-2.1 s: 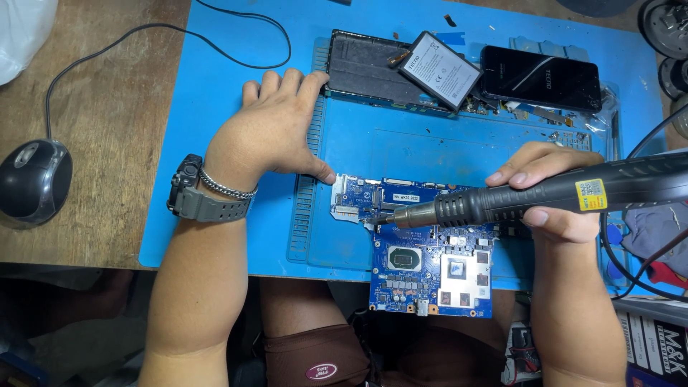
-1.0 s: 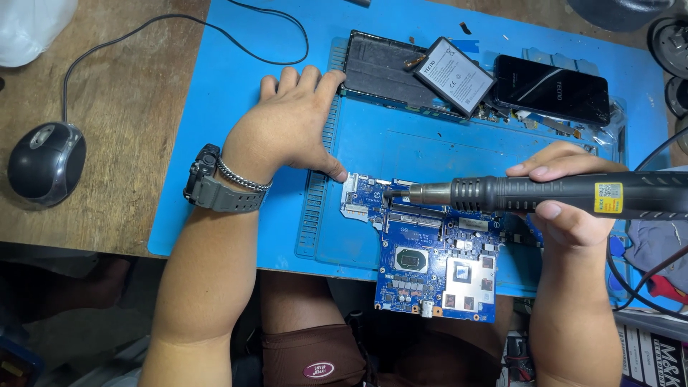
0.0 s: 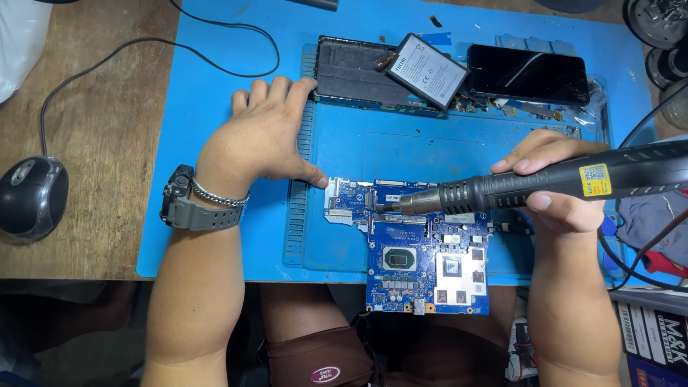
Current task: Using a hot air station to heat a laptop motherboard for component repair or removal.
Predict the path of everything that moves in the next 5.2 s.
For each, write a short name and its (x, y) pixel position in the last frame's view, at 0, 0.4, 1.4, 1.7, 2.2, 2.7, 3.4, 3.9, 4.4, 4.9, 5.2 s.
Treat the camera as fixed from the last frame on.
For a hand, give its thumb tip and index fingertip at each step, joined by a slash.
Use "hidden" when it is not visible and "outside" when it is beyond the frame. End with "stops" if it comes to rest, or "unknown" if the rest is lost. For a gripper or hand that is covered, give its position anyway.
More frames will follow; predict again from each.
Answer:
black hot air gun with yellow sticker: (553, 185) (562, 185) (559, 171) (563, 177) (566, 177) (575, 176) (595, 173) (586, 171) (608, 169) (613, 174) (622, 174)
right hand: (531, 200)/(524, 169) (542, 199)/(531, 170) (536, 185)/(535, 157) (538, 189)/(535, 161) (543, 190)/(540, 160) (551, 188)/(549, 160) (576, 187)/(568, 156) (568, 186)/(561, 157) (591, 176)/(579, 150) (597, 179)/(585, 156) (604, 181)/(593, 156)

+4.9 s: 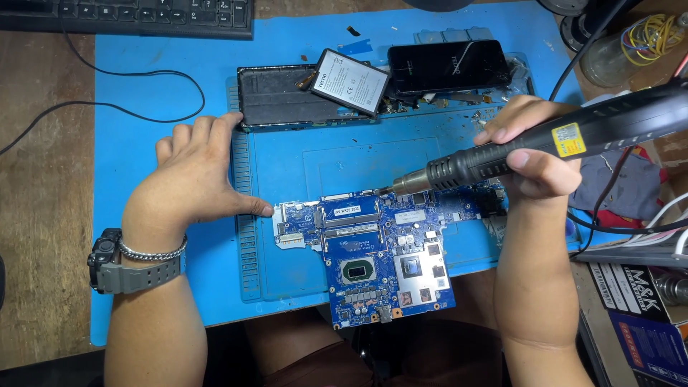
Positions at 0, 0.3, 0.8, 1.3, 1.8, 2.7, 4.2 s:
black hot air gun with yellow sticker: (528, 152) (536, 150) (526, 153) (528, 153) (529, 156) (528, 156) (511, 144)
right hand: (515, 159)/(500, 139) (522, 160)/(508, 138) (512, 161)/(499, 139) (516, 164)/(499, 140) (517, 168)/(500, 145) (515, 167)/(499, 143) (495, 143)/(484, 134)

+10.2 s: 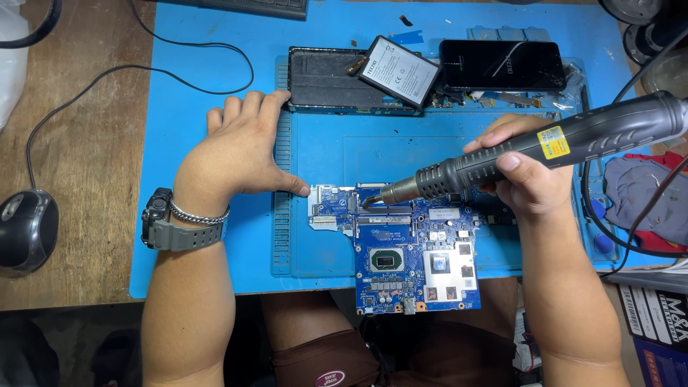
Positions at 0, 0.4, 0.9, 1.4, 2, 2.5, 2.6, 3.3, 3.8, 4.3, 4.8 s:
black hot air gun with yellow sticker: (514, 156) (519, 155) (521, 154) (525, 153) (515, 154) (516, 152) (521, 152) (529, 149) (537, 148) stops
right hand: (501, 158)/(488, 143) (507, 156)/(492, 142) (509, 156)/(494, 142) (511, 155)/(498, 141) (503, 157)/(488, 141) (504, 154)/(491, 140) (511, 151)/(497, 140) (520, 146)/(503, 137) (527, 145)/(514, 138) (536, 144)/(519, 135) (529, 145)/(516, 137)

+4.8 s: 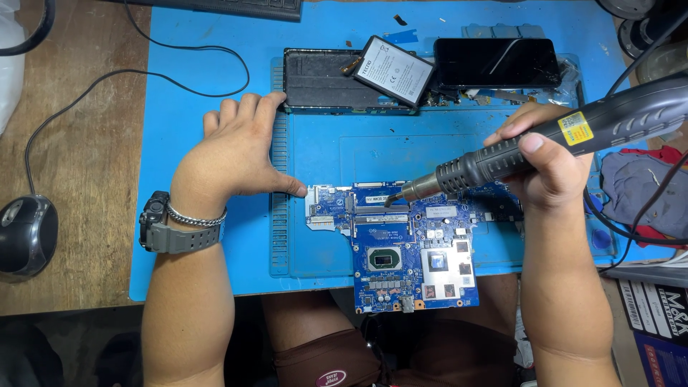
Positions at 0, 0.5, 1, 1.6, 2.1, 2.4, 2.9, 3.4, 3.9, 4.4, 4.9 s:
black hot air gun with yellow sticker: (535, 144) (556, 139) (563, 138) (540, 141) (518, 145) (507, 144) (512, 144) (529, 142) (552, 139) (573, 136) (569, 136)
right hand: (524, 141)/(511, 133) (548, 136)/(530, 130) (556, 138)/(536, 131) (532, 136)/(517, 133) (509, 141)/(498, 134) (500, 146)/(484, 133) (503, 144)/(487, 133) (520, 136)/(509, 132) (546, 134)/(529, 131) (568, 131)/(551, 129) (565, 131)/(548, 127)

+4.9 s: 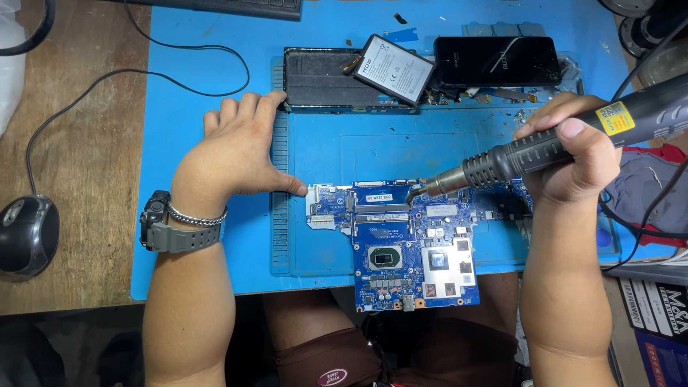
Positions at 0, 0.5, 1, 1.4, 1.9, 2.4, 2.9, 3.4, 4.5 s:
black hot air gun with yellow sticker: (570, 134) (550, 139) (527, 142) (517, 146) (512, 146) (512, 145) (529, 146) (587, 143) (529, 190)
right hand: (566, 129)/(548, 125) (543, 134)/(526, 131) (520, 137)/(508, 132) (508, 144)/(495, 133) (503, 145)/(490, 133) (502, 145)/(489, 133) (521, 144)/(508, 134) (582, 140)/(562, 132) (509, 209)/(500, 175)

